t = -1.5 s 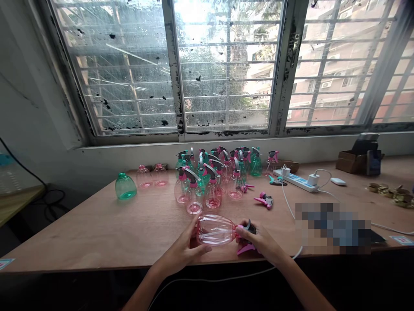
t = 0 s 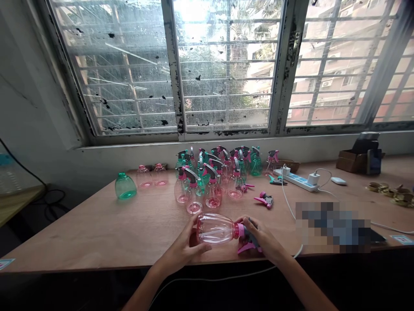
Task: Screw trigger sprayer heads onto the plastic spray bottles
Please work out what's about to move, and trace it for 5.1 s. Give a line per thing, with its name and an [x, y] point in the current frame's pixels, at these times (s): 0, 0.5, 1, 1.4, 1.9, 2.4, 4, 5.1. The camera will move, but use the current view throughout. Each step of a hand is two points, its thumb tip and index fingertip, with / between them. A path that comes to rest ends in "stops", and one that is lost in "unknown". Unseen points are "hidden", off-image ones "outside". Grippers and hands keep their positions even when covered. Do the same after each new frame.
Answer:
pink spray bottle with trigger head: [217, 229] [216, 283] [182, 307] outside [233, 227] [229, 199] stops
green plastic bottle: [125, 187] [125, 187] [125, 187] [125, 187] [125, 187] [125, 187] hidden [202, 241]
teal and black trigger sprayer head: [276, 181] [276, 181] [276, 181] [276, 181] [276, 181] [276, 181] [275, 182] [329, 216]
left hand: [212, 245]/[203, 207] [214, 255]/[216, 225] [215, 251]/[219, 227] [215, 251]/[218, 226] [215, 253]/[219, 228] [215, 252]/[220, 230] unknown
right hand: [244, 218]/[237, 226] [239, 265]/[224, 245] outside/[184, 302] [201, 308]/[194, 299] [233, 209]/[235, 211] [217, 191]/[221, 195] [265, 188]/[266, 184] [338, 205]/[325, 208]

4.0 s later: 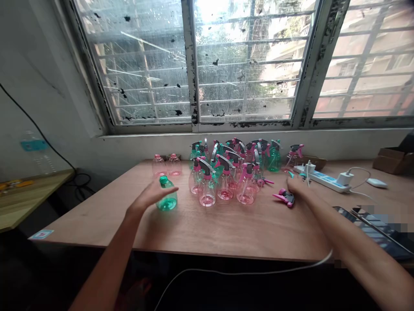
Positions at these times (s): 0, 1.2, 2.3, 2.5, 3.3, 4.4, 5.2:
green plastic bottle: hidden [218, 232] [220, 223] [215, 219] [215, 230] [224, 230] [222, 235]
teal and black trigger sprayer head: [294, 177] [368, 219] [294, 217] [319, 212] [251, 224] [258, 216] [258, 222]
right hand: [282, 184]/[283, 179] [388, 209]/[368, 210] [291, 206]/[292, 210] [309, 202]/[312, 208] [252, 213]/[244, 223] [249, 226]/[246, 222] [246, 232]/[242, 225]

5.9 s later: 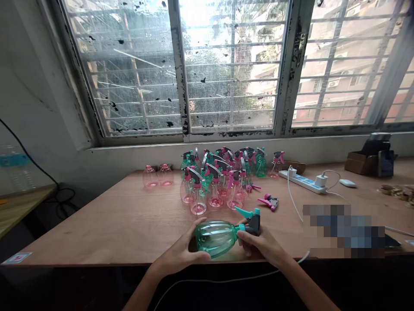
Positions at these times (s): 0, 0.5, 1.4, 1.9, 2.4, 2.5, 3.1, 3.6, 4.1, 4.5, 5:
teal and black trigger sprayer head: [250, 222] [247, 232] [248, 233] [251, 225] [248, 236] [248, 231] [248, 236] [249, 228] [247, 237] [248, 230] [247, 238]
left hand: [210, 256]/[208, 217] [197, 229]/[199, 212] [198, 229]/[198, 209] [207, 241]/[195, 206] [197, 228]/[199, 211] [200, 232]/[200, 211] [208, 246]/[200, 209] [212, 253]/[200, 208] [200, 234]/[200, 211] [211, 250]/[200, 208] [202, 234]/[198, 209]
right hand: [237, 231]/[240, 231] [234, 245]/[231, 235] [235, 246]/[239, 239] [237, 232]/[236, 232] [234, 247]/[238, 241] [235, 242]/[238, 241] [234, 245]/[237, 237] [234, 236]/[235, 231] [234, 247]/[235, 238] [235, 239]/[237, 233] [233, 247]/[235, 239]

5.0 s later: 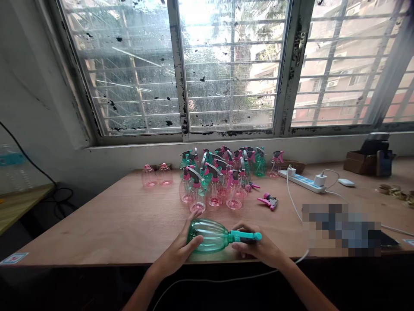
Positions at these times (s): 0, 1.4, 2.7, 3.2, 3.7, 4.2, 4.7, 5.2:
teal and black trigger sprayer head: [246, 238] [248, 234] [250, 227] [248, 233] [249, 231] [248, 234] [249, 237] [251, 230]
left hand: [201, 234]/[197, 208] [194, 228]/[195, 207] [206, 242]/[197, 207] [198, 229]/[198, 209] [203, 243]/[200, 210] [204, 245]/[200, 211] [201, 238]/[203, 215] [207, 252]/[200, 210]
right hand: [232, 246]/[234, 238] [234, 242]/[235, 234] [235, 233]/[239, 240] [234, 241]/[237, 237] [235, 238]/[239, 237] [234, 242]/[237, 238] [234, 244]/[236, 239] [235, 238]/[239, 237]

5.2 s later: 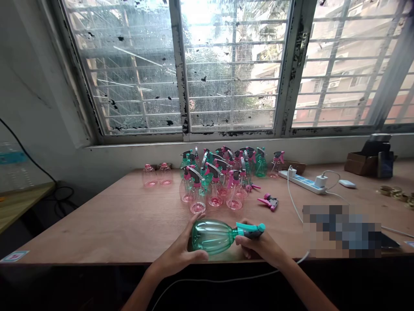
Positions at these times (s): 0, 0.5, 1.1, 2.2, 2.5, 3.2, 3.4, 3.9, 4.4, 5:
left hand: [208, 252]/[201, 210] [207, 247]/[202, 211] [204, 242]/[200, 211] [204, 247]/[199, 210] [200, 237]/[199, 210] [202, 240]/[202, 212] [207, 253]/[202, 211] [200, 237]/[203, 214] [207, 256]/[206, 216] [205, 247]/[205, 215]

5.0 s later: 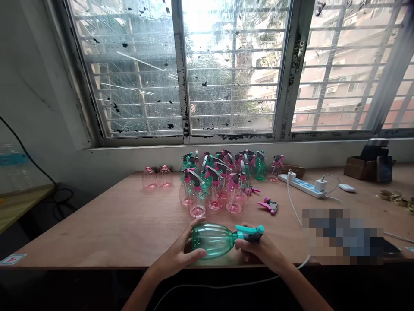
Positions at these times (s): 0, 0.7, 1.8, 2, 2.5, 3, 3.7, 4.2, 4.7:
left hand: [205, 251]/[205, 219] [198, 237]/[199, 213] [200, 240]/[203, 217] [203, 245]/[203, 216] [205, 252]/[205, 219] stops

